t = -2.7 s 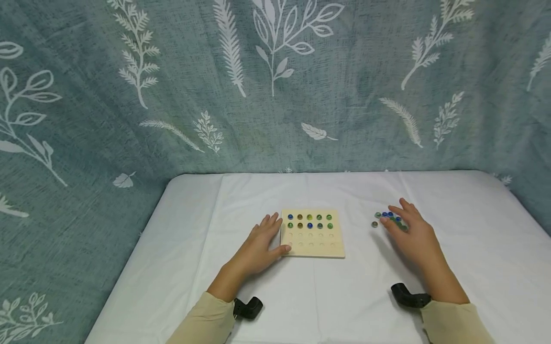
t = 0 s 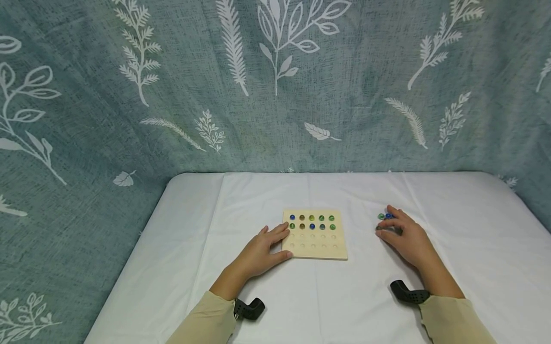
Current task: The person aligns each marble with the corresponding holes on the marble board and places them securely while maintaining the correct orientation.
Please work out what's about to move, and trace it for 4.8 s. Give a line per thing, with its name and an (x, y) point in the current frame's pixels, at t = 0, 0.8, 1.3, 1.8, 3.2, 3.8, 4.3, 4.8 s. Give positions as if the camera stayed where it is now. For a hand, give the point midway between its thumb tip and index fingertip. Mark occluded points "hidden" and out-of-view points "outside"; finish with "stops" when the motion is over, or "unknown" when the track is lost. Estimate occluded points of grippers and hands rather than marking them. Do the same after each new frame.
brownish-green glass marble: (378, 227) (369, 221) (344, 226) (337, 234) stops
right hand: (380, 227) (370, 218) (346, 225) (340, 232) (338, 235) (338, 235) (354, 221) (392, 214)

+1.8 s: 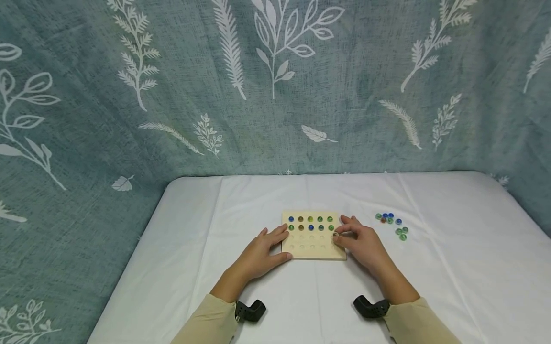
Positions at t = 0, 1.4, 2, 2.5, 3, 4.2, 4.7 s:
right hand: (338, 232) (336, 235) (336, 235) (352, 220) (388, 213) (385, 219) (388, 220)

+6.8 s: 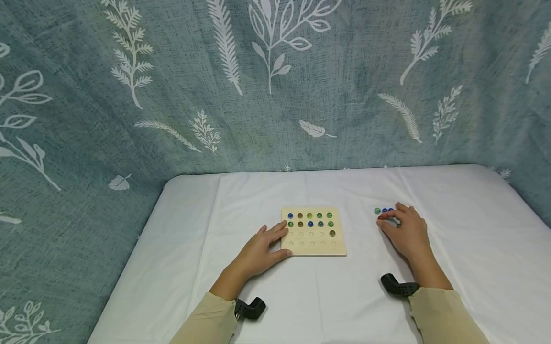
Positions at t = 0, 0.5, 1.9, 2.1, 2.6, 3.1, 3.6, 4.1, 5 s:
red glass marble: (380, 218) (382, 215) (335, 241) stops
right hand: (383, 217) (383, 214) (337, 242) (337, 242) (337, 242) (337, 242) (338, 242) (361, 215) (393, 211)

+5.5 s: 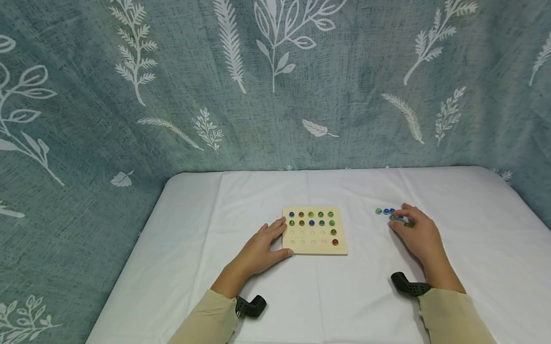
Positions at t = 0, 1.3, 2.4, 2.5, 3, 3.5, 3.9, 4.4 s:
green glass marble: (393, 217) (389, 219) (344, 214) (338, 218) (327, 226) (324, 230) stops
right hand: (394, 214) (390, 216) (347, 213) (341, 215) (330, 223) (327, 229) stops

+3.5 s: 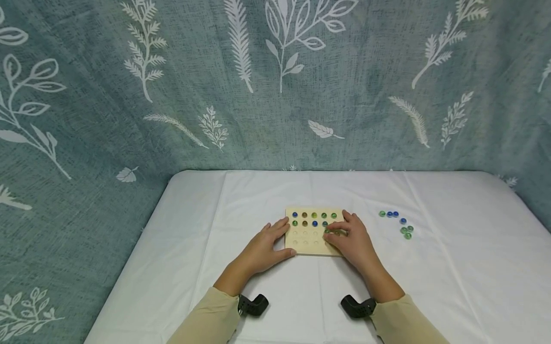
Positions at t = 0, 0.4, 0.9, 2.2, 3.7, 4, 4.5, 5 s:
right hand: (330, 230) (330, 231) (331, 231) (351, 213) (389, 212) (389, 214) (389, 214) (385, 209)

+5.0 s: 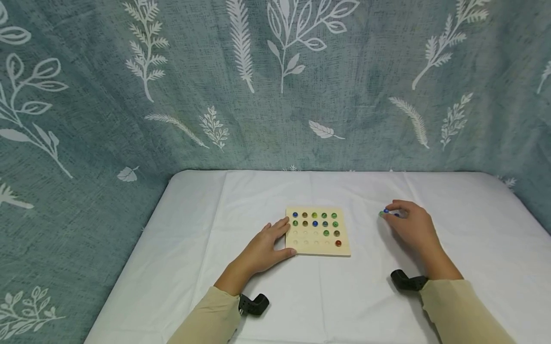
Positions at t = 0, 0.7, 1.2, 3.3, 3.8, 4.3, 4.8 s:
blue glass marble: (386, 211) (342, 232) (335, 236) (328, 242) stops
right hand: (385, 209) (345, 230) (338, 235) (333, 241) (340, 232) (373, 205) (383, 207)

